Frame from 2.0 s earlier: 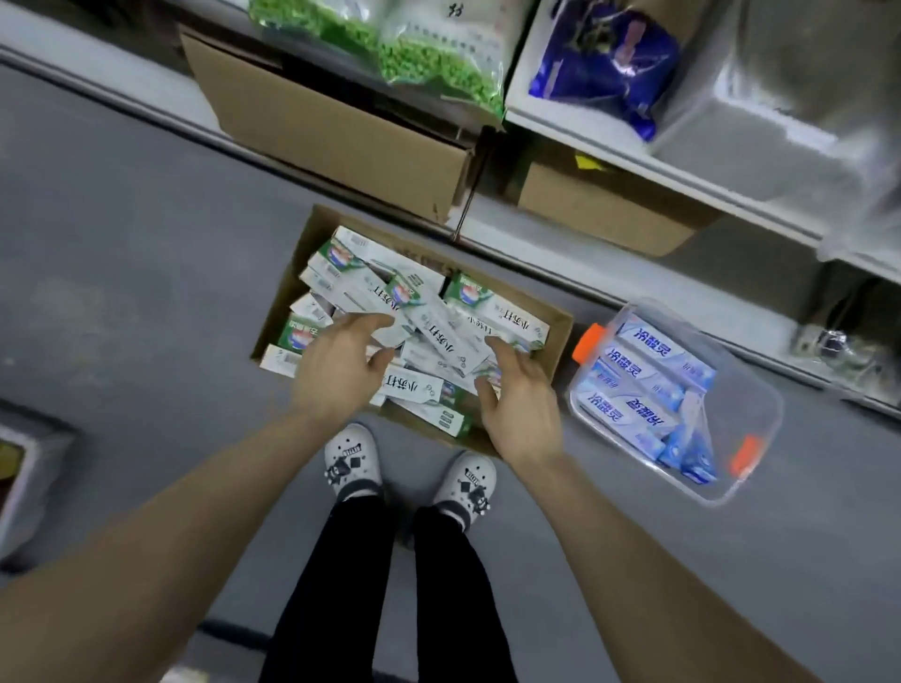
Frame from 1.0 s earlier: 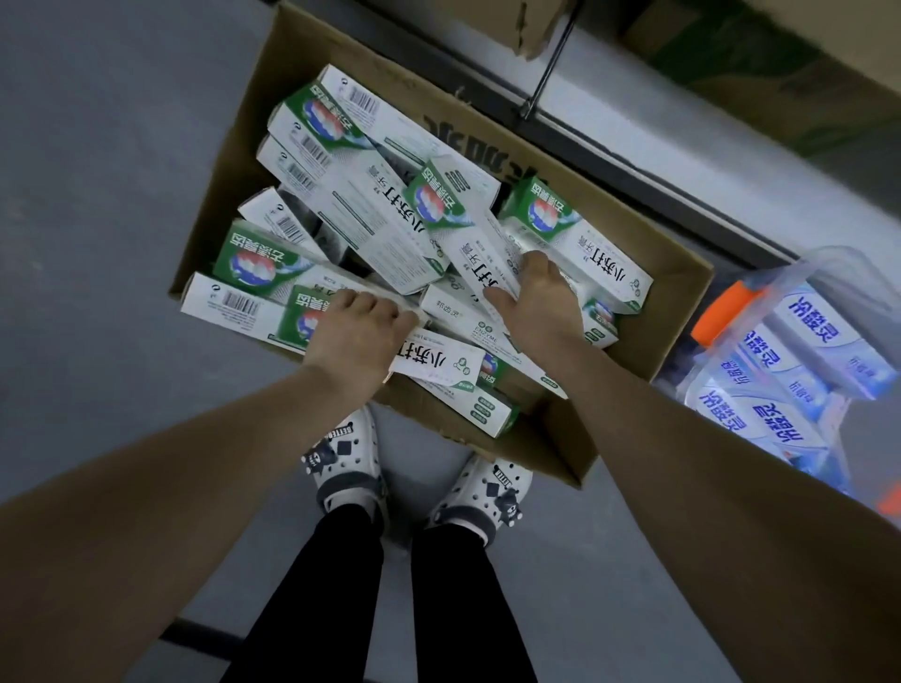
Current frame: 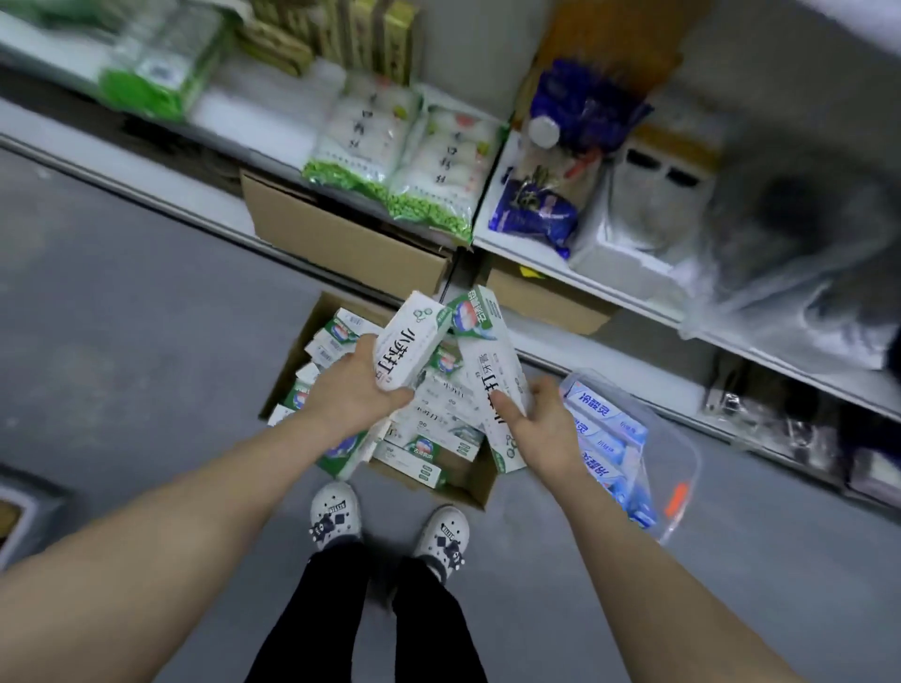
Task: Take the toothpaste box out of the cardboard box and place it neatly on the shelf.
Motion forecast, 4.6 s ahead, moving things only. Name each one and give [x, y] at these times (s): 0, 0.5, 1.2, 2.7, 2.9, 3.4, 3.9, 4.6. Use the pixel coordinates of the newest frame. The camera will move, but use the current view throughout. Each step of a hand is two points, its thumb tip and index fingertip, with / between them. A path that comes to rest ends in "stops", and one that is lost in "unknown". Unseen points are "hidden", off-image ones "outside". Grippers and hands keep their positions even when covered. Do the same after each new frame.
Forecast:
white and green toothpaste box: [491, 377] [895, 291] hidden hidden hidden hidden hidden hidden
white and green toothpaste box: [383, 383] [475, 208] hidden hidden hidden hidden hidden hidden
left hand: [415, 391]/[384, 351] [583, 245]/[514, 87] unknown
right hand: [495, 392]/[520, 387] [854, 326]/outside unknown

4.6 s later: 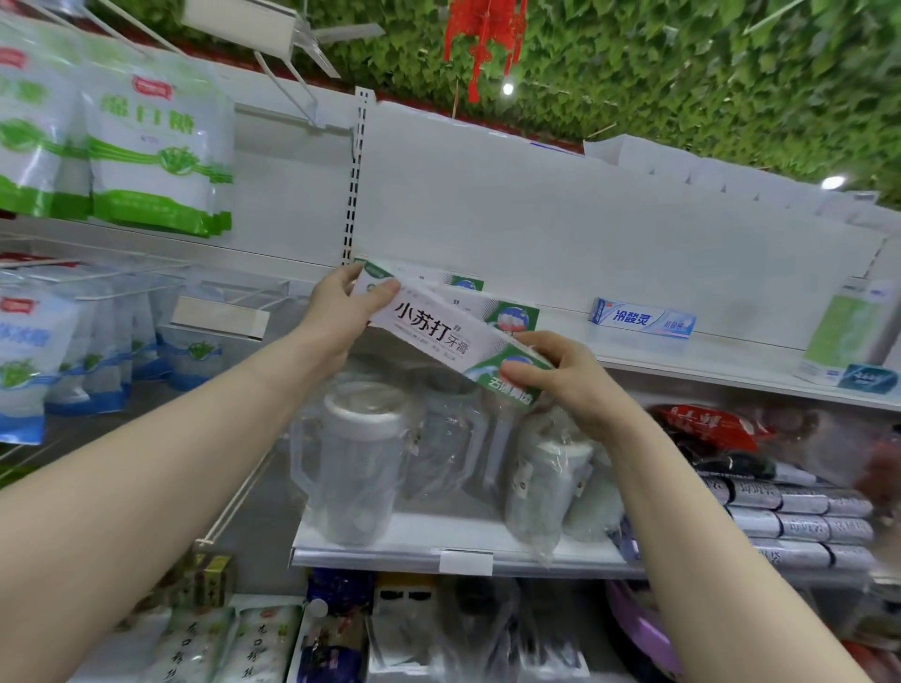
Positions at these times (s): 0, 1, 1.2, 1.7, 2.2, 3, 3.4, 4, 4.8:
white and green toothpaste box: [450, 331] [451, 311] [437, 308] [433, 307] [425, 293] [418, 289] stops
left hand: [396, 288]/[373, 269] [377, 292]/[359, 281] [364, 290]/[347, 280] [375, 314]/[382, 302] [392, 287]/[385, 291] [392, 297]/[390, 296] [367, 376]/[374, 369] [280, 648]/[291, 634] outside
right hand: [503, 373]/[506, 349] [499, 318]/[532, 289] [488, 313]/[516, 288] [483, 331]/[486, 323] [471, 301]/[469, 315] [462, 302]/[458, 308] [433, 377]/[433, 349] outside/[356, 630] outside

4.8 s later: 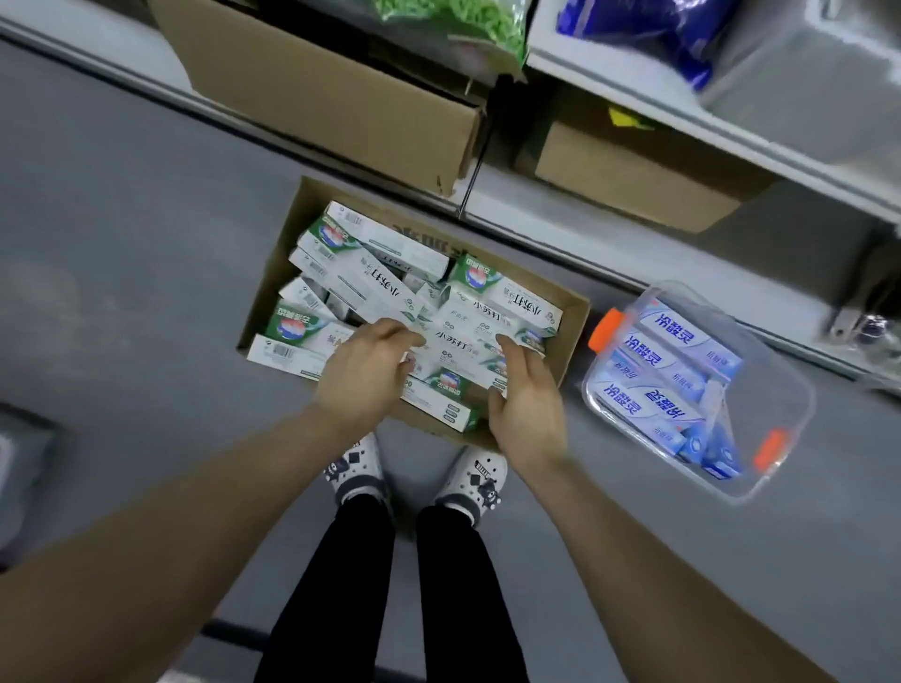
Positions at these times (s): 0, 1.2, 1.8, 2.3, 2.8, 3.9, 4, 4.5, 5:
white and green toothpaste box: [362, 269] [363, 265] [451, 298] [560, 343] hidden hidden hidden hidden hidden
white and green toothpaste box: [335, 341] [335, 338] [336, 333] [360, 359] hidden hidden hidden hidden hidden
left hand: [405, 360]/[421, 336] [373, 354]/[361, 327] [382, 336]/[361, 309] [425, 300]/[378, 282] unknown
right hand: [499, 398]/[500, 342] [361, 290]/[380, 264] [428, 310]/[465, 287] [559, 303]/[564, 316] unknown

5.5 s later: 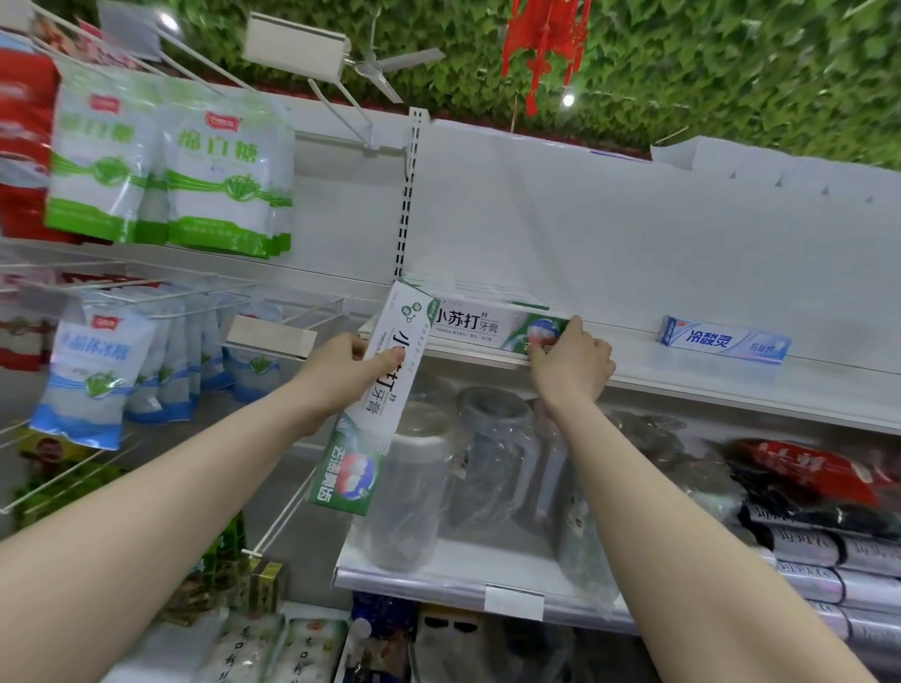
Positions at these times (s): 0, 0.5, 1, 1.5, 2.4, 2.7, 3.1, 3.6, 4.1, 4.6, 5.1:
white and green toothpaste box: [376, 397] [409, 388] [465, 376] [506, 288] [481, 282] [482, 280] [481, 278] stops
left hand: [404, 348]/[384, 356] [413, 337]/[399, 341] [394, 330]/[387, 326] [416, 270]/[420, 259] [417, 265]/[414, 264] [423, 278]/[418, 253] [443, 297]/[441, 280] [467, 294]/[450, 285] [470, 312]/[446, 291] [455, 315]/[449, 281] [421, 340]/[433, 311]
right hand: [541, 340]/[572, 328] [433, 384]/[446, 386] [510, 416]/[514, 396] [564, 289]/[599, 254] [547, 273]/[562, 256] [538, 295]/[559, 285] [517, 302]/[526, 298] [496, 291]/[506, 296] [487, 294]/[502, 301] [480, 330]/[494, 301] [473, 349]/[472, 316]

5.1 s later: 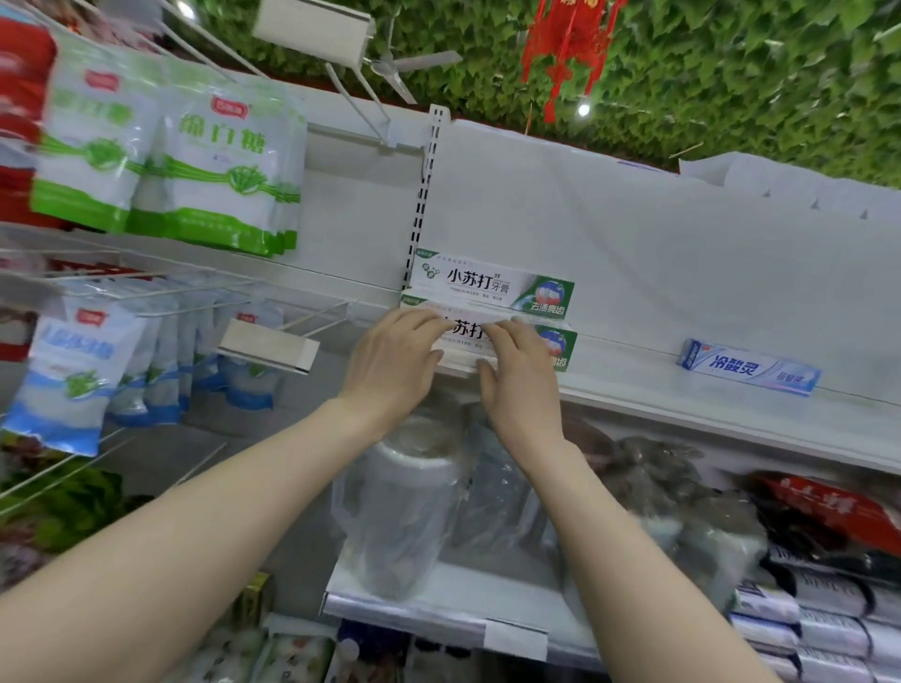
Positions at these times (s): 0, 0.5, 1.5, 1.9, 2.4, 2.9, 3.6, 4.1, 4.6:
left hand: [433, 358]/[447, 326] [348, 558]/[369, 539] outside outside outside outside outside outside outside
right hand: [489, 370]/[489, 334] [405, 596]/[403, 546] outside outside outside outside outside outside outside

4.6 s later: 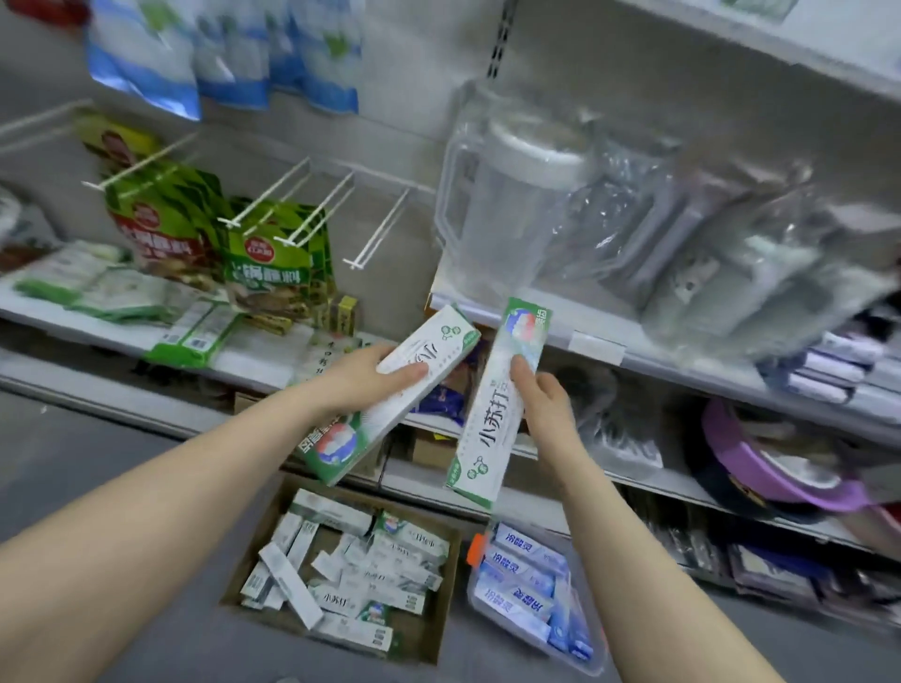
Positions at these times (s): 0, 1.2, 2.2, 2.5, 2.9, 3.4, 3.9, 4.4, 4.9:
white and green toothpaste box: [500, 403] outside outside outside outside stops
white and green toothpaste box: [390, 394] outside outside outside outside outside outside outside outside
left hand: [429, 367]/[410, 360] outside outside outside outside outside outside outside outside
right hand: [512, 358]/[510, 380] outside outside outside outside/[697, 20] outside outside outside outside

